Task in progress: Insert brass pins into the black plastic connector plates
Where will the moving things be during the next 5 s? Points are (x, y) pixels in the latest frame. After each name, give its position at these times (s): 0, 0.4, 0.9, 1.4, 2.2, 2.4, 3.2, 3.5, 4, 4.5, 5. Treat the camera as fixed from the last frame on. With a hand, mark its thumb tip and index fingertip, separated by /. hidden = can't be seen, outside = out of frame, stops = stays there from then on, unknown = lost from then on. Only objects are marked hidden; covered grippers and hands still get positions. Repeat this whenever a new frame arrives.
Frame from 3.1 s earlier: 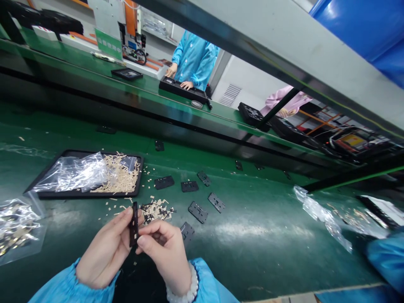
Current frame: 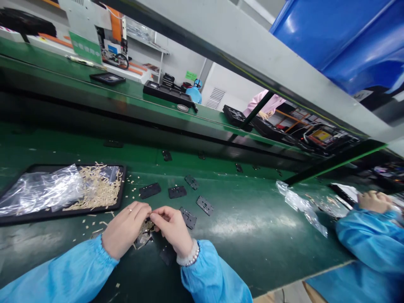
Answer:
black plastic connector plate: (150, 190) (150, 190) (150, 190) (150, 190) (150, 190) (150, 190) (150, 190) (151, 190) (151, 212) (108, 230) (102, 239)
small brass pin strip: (149, 216) (131, 227) (106, 234) (75, 220) (73, 230) (75, 230) (110, 214) (162, 205) (167, 216) (133, 245) (107, 261)
left hand: (147, 219)/(151, 214) (133, 232)/(128, 229) (103, 242)/(105, 236) (68, 216)/(73, 232) (67, 227)/(72, 232) (66, 230)/(73, 235) (107, 213)/(107, 219) (145, 194)/(147, 193) (147, 216)/(154, 204) (120, 223)/(113, 221) (119, 227)/(105, 230)
right hand: (147, 214)/(151, 218) (128, 227)/(133, 232) (112, 234)/(105, 237) (109, 192)/(103, 197) (77, 228)/(74, 231) (82, 228)/(75, 234) (104, 216)/(113, 219) (159, 205)/(163, 211) (172, 214)/(172, 220) (136, 241)/(139, 252) (110, 264)/(116, 270)

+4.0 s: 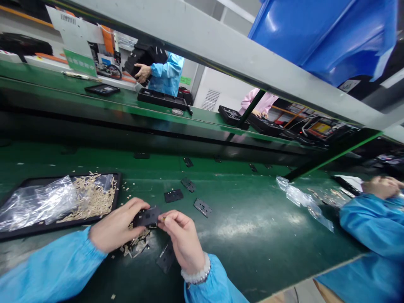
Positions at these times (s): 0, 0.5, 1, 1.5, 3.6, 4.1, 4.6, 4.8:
black plastic connector plate: (146, 217) (96, 239) (88, 248) (88, 249) hidden (104, 241) (105, 241) (108, 240)
small brass pin strip: (158, 221) (122, 252) (96, 270) (97, 269) hidden (111, 251) (114, 251) (116, 248)
left hand: (142, 222)/(149, 209) (108, 230)/(104, 229) (107, 235)/(94, 239) (107, 235)/(95, 243) unknown
right hand: (163, 218)/(165, 224) (123, 248)/(129, 259) (98, 273)/(105, 279) (104, 270)/(109, 273) (99, 287)/(88, 300) (106, 257)/(112, 257) (117, 258)/(110, 264) (115, 264)/(112, 255)

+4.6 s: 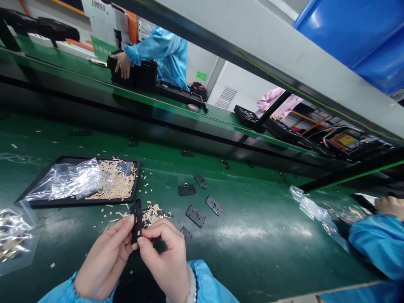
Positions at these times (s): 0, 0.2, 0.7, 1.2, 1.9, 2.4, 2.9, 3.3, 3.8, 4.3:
black plastic connector plate: (136, 222) (137, 222) (141, 219) (172, 154) (191, 155) stops
small brass pin strip: hidden hidden hidden hidden hidden (169, 211) (160, 218) (153, 221) (121, 215) (105, 213)
left hand: (136, 219)/(134, 219) (137, 220)/(140, 217) (139, 222)/(142, 217) (139, 199)/(137, 192) (168, 210)/(169, 216) (164, 208)/(166, 204) (159, 216)/(157, 218) (149, 224)/(152, 226) (119, 213)/(119, 223) (101, 210)/(105, 216)
right hand: (143, 239)/(139, 244) (140, 244)/(139, 236) (137, 242)/(141, 231) (168, 167)/(170, 175) (172, 219)/(171, 220) (173, 209)/(171, 216) (158, 216)/(163, 223) (157, 224)/(149, 225) (138, 209)/(131, 214) (128, 193)/(124, 199)

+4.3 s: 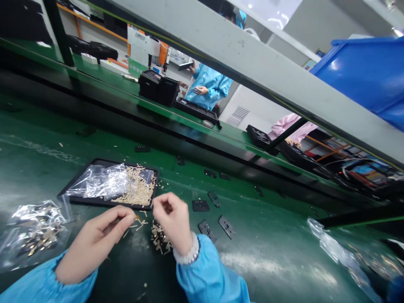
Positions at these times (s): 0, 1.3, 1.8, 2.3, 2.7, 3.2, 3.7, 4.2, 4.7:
black plastic connector plate: (225, 176) (225, 176) (240, 178) (220, 199) (192, 222) (173, 233) (167, 239) (160, 239) (161, 238)
small brass pin strip: (137, 218) (133, 206) (147, 216) (161, 228) (174, 238) (174, 248) (148, 259) (147, 258) hidden
left hand: (136, 215)/(135, 221) (128, 207)/(127, 211) unknown
right hand: (154, 201)/(150, 207) (163, 185)/(155, 182) (235, 178)/(236, 175) (193, 202)/(192, 200) (181, 235)/(178, 237) (176, 244)/(175, 259) (149, 258)/(153, 270) (153, 258)/(154, 266) (151, 262)/(153, 271)

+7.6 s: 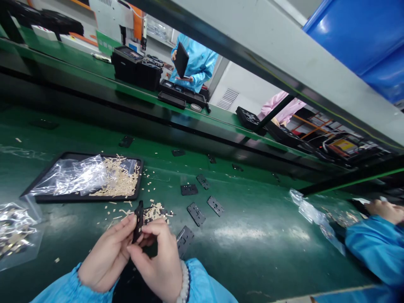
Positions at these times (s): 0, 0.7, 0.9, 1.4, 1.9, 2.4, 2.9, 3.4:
black plastic connector plate: (138, 222) (165, 162) (176, 151) stops
small brass pin strip: hidden hidden hidden hidden (165, 217) (139, 223) (109, 208) (108, 201)
left hand: (140, 221)/(139, 215) (137, 199)/(134, 192) (135, 201)/(135, 198) (165, 208)/(166, 210) (163, 218)/(162, 217) (136, 224)/(138, 225) (104, 205)/(105, 217) (108, 202)/(109, 209)
right hand: (131, 245)/(138, 232) (167, 165)/(167, 172) (171, 165)/(172, 164) (175, 215)/(175, 218) (166, 216)/(165, 225) (144, 221)/(137, 225) (131, 186)/(128, 192) (108, 203)/(107, 207)

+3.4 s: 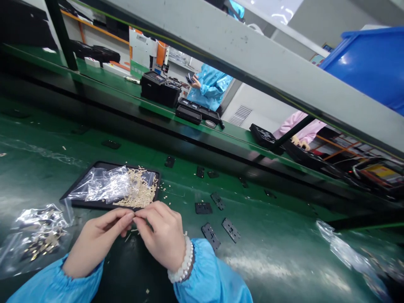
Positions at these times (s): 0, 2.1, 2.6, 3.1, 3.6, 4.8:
black plastic connector plate: (213, 174) (228, 178) (242, 178) (199, 236) (180, 237) (167, 245)
small brass pin strip: (134, 214) hidden hidden (175, 245) (170, 247) (147, 265)
right hand: (136, 216)/(133, 220) (223, 177)/(224, 173) (226, 174)/(225, 172) (183, 231)/(185, 236) (172, 247)/(174, 256) (151, 266)/(154, 274)

